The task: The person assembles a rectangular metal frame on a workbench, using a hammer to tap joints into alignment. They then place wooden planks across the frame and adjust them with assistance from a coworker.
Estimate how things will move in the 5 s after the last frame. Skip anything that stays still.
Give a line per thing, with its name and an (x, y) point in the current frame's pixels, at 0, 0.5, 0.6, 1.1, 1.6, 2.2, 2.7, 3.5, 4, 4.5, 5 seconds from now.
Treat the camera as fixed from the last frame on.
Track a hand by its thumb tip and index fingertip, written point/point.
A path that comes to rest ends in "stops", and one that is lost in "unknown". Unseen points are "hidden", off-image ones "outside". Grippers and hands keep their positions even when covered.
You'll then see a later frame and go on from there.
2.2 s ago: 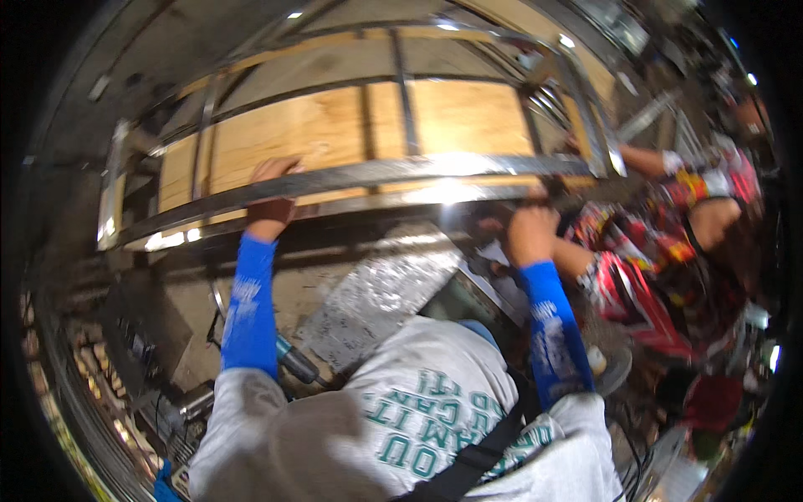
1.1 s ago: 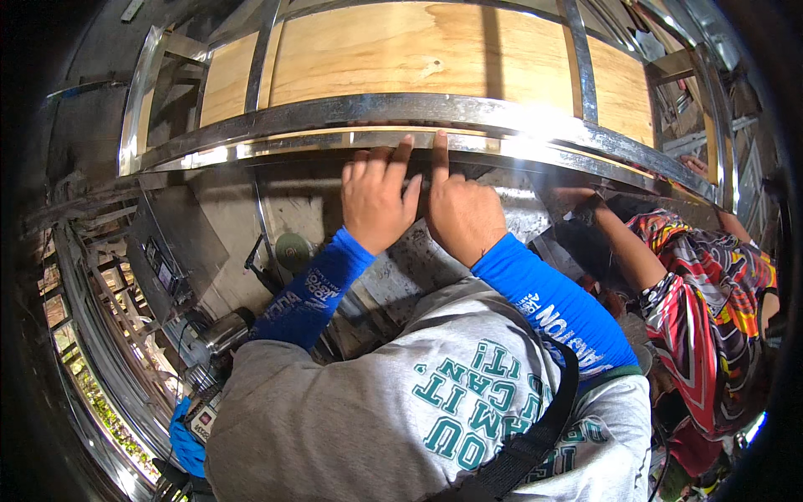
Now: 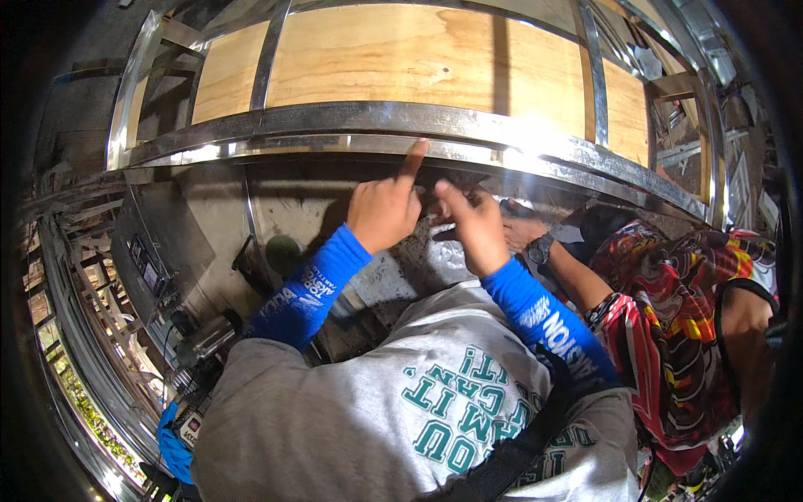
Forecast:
long light plywood board: (424, 73) (423, 70) (422, 71) (424, 72) (422, 73) (423, 72) (423, 71) (427, 69) (421, 60) (424, 56) (418, 61)
left hand: (415, 193)/(414, 142) (402, 128)/(408, 138) (401, 128)/(406, 137) (401, 126)/(403, 136) (401, 126)/(402, 135) (402, 126)/(402, 136) (399, 127)/(403, 136) (395, 112)/(394, 129) (382, 97)/(381, 117) (379, 93)/(379, 110) (375, 94)/(378, 116)
right hand: (440, 189)/(444, 188) (470, 137)/(462, 139) (469, 138)/(462, 141) (470, 140)/(465, 141) (471, 137)/(449, 128) (464, 135)/(441, 125) (442, 248)/(438, 241) (505, 274)/(509, 266) (569, 122)/(553, 82) (516, 326)/(520, 322) (523, 339)/(523, 335)

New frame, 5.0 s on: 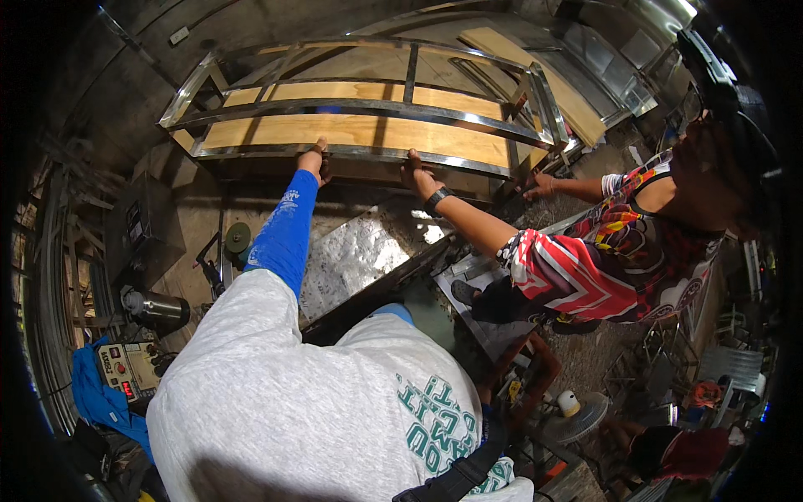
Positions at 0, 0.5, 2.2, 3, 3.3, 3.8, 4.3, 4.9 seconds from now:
left hand: (324, 136)/(325, 152) (339, 113)/(329, 85) (351, 106)/(338, 91) (293, 117)/(269, 117) (297, 118)/(273, 118) (291, 122)/(268, 124) (297, 115)/(273, 111) (297, 117)/(275, 122)
right hand: (470, 383)/(471, 381) (468, 382)/(470, 380) (465, 389)/(469, 388) (481, 379)/(486, 374) (471, 376)/(475, 375) (466, 371)/(473, 370) (463, 199)/(506, 184) (425, 338)/(436, 334)

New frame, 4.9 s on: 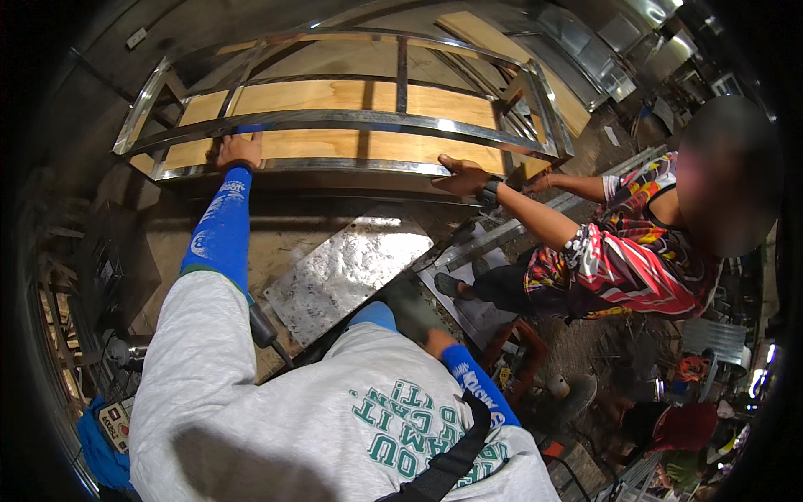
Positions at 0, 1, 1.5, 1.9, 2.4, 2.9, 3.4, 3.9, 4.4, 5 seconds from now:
long light plywood board: (333, 120) (335, 118) (345, 116) (337, 120) (333, 121) (324, 123) (336, 118) (328, 117) (358, 111) (328, 125)
left hand: (260, 127)/(236, 134) (264, 124)/(240, 133) (272, 128)/(254, 133) (255, 131)/(231, 135) (255, 133)/(233, 141) (256, 135)/(232, 144) (265, 138)/(243, 134) (257, 135)/(235, 140) (282, 114)/(261, 127) (253, 143)/(241, 145)
right hand: (417, 345)/(428, 338) (438, 335)/(443, 332) (436, 316)/(436, 312) (439, 346)/(442, 347) (439, 345)/(442, 348) (316, 238)/(305, 219) (242, 155)/(238, 144) (295, 138)/(278, 121) (445, 331)/(445, 317) (418, 316)/(422, 320)

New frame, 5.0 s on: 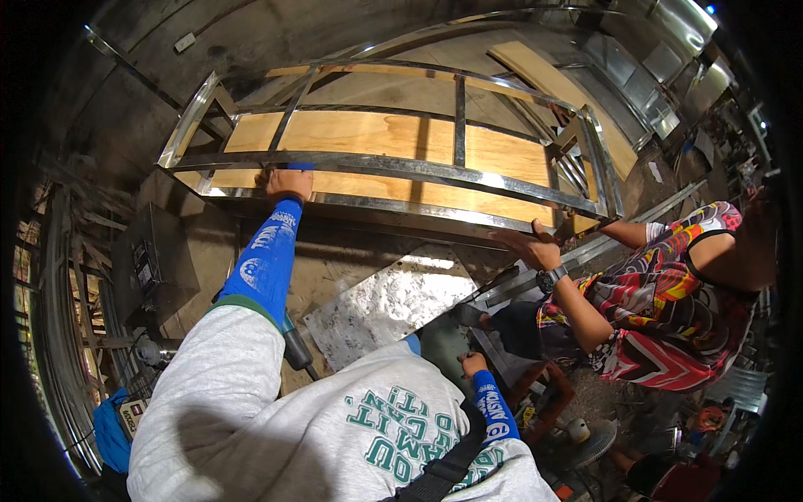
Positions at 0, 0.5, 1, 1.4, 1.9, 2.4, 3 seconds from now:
long light plywood board: (383, 156) (387, 155) (390, 154) (394, 150) (387, 153) (401, 150) (388, 154)
left hand: (306, 166)/(292, 167) (307, 164)/(294, 167) (305, 163)/(290, 167) (309, 161)/(293, 160) (306, 161)/(291, 161) (319, 156)/(305, 159) (309, 161)/(293, 156)

